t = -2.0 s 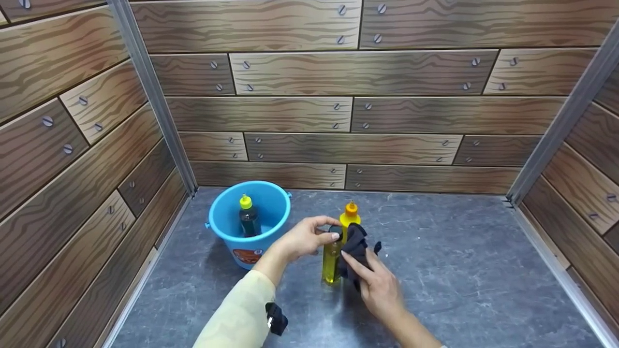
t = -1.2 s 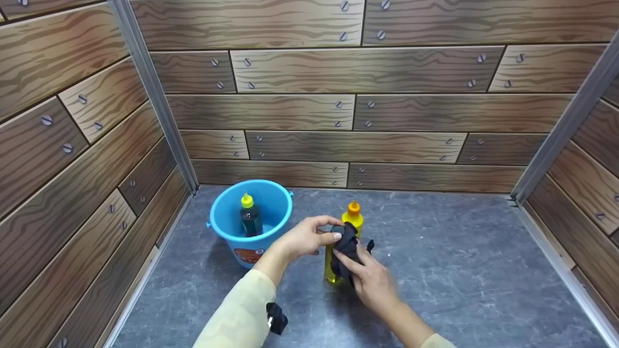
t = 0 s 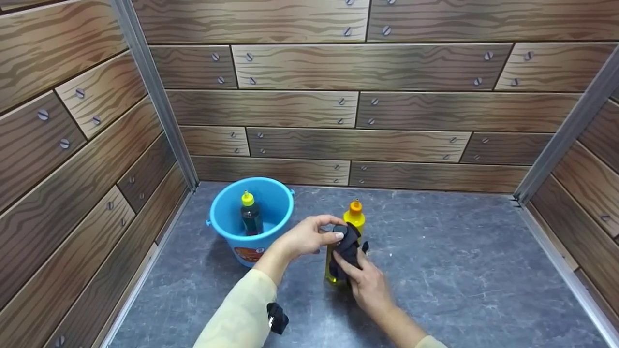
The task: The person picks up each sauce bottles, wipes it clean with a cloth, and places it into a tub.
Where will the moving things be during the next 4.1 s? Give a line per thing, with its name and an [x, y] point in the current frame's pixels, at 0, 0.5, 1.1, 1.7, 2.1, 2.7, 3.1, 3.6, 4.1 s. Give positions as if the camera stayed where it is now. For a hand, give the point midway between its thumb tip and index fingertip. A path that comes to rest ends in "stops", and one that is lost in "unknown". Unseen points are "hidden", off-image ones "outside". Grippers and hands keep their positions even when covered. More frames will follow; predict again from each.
black and pink cloth: [347, 252] [347, 260] [349, 264] [350, 267] [353, 271] [356, 274] [360, 275] [367, 275] [368, 264]
right hand: [347, 266] [347, 274] [347, 277] [348, 281] [347, 283] [348, 288] [350, 289] [363, 282] [370, 272]

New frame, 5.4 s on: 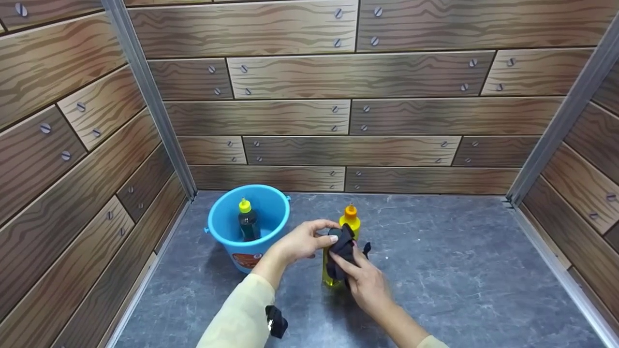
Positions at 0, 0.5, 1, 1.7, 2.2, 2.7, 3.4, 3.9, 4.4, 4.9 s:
black and pink cloth: [344, 254] [343, 253] [342, 254] [342, 262] [344, 265] [345, 269] [349, 276] [351, 279] [356, 281] [364, 280]
right hand: [346, 264] [344, 265] [344, 267] [343, 276] [343, 278] [344, 281] [344, 286] [344, 290] [346, 292] [358, 288]

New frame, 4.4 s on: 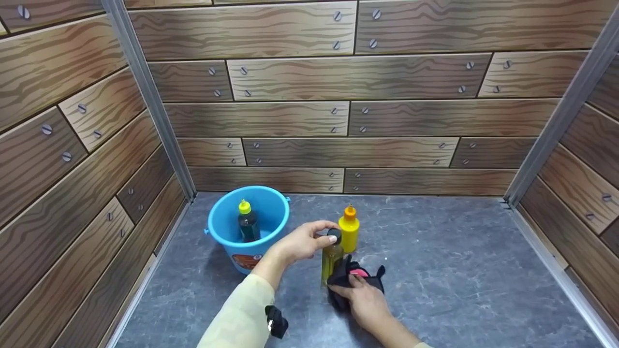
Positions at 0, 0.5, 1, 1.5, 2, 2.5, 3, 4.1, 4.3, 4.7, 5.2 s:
clear oil bottle with dark cap: [332, 260] [331, 260] [331, 261] [330, 262] [331, 262] [330, 262] [326, 252] [274, 185] [260, 181] [246, 184] [249, 195]
black and pink cloth: [355, 281] [363, 280] [366, 276] [365, 271] [374, 269] [380, 279] [382, 290] [384, 293] stops
left hand: [347, 235] [346, 236] [345, 235] [345, 235] [346, 237] [346, 241] [339, 227] [274, 160] [261, 156] [252, 159] [257, 170]
right hand: [345, 293] [357, 288] [367, 282] [368, 276] [377, 275] [384, 284] [383, 293] [378, 300] [375, 302] stops

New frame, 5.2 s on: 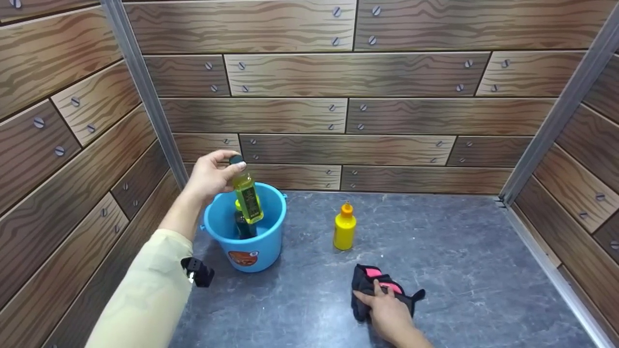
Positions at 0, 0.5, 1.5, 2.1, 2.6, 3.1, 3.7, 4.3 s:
clear oil bottle with dark cap: [246, 191] [258, 204] [266, 215] stops
left hand: [254, 166] [266, 179] [277, 194] [281, 194] [279, 194] [289, 165] [352, 188] [359, 208]

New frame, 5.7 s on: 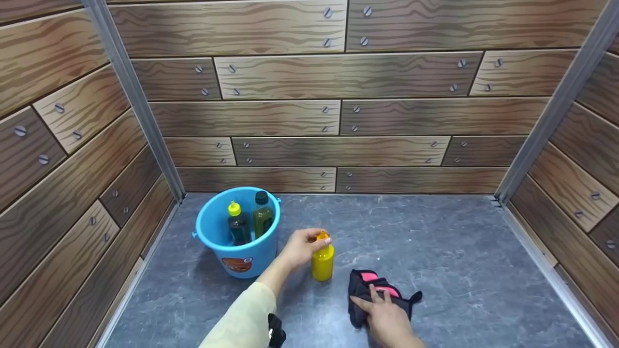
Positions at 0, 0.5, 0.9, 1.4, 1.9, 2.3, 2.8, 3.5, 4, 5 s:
yellow sauce bottle with orange cap: [323, 258] [321, 267] stops
black and pink cloth: [378, 297] [374, 288] [364, 275] [343, 268] [332, 266] [330, 267] [330, 270] [333, 273] [337, 280] [346, 283]
left hand: [339, 240] [337, 247] [336, 248] [336, 250] [336, 250] [336, 250] [336, 251] [336, 250] stops
right hand: [365, 309] [372, 295] [366, 281] [346, 272] [335, 276] [332, 278] [332, 282] [332, 283] [334, 292] [349, 285]

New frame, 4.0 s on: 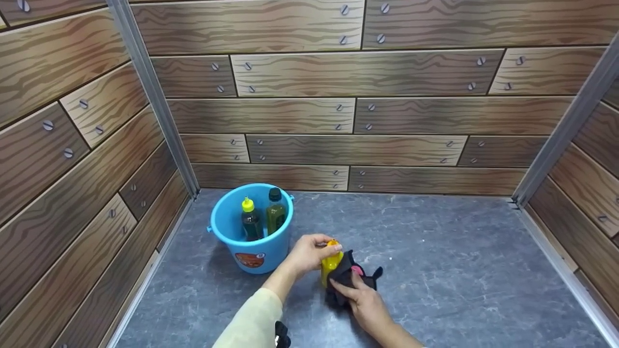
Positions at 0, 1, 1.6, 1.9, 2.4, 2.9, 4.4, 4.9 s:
black and pink cloth: [349, 278] [358, 282] [362, 263] [363, 262] [358, 263] [347, 267] [355, 283] [359, 286]
right hand: [346, 291] [361, 284] [367, 276] [369, 271] [363, 267] [349, 281] [350, 299] [352, 299]

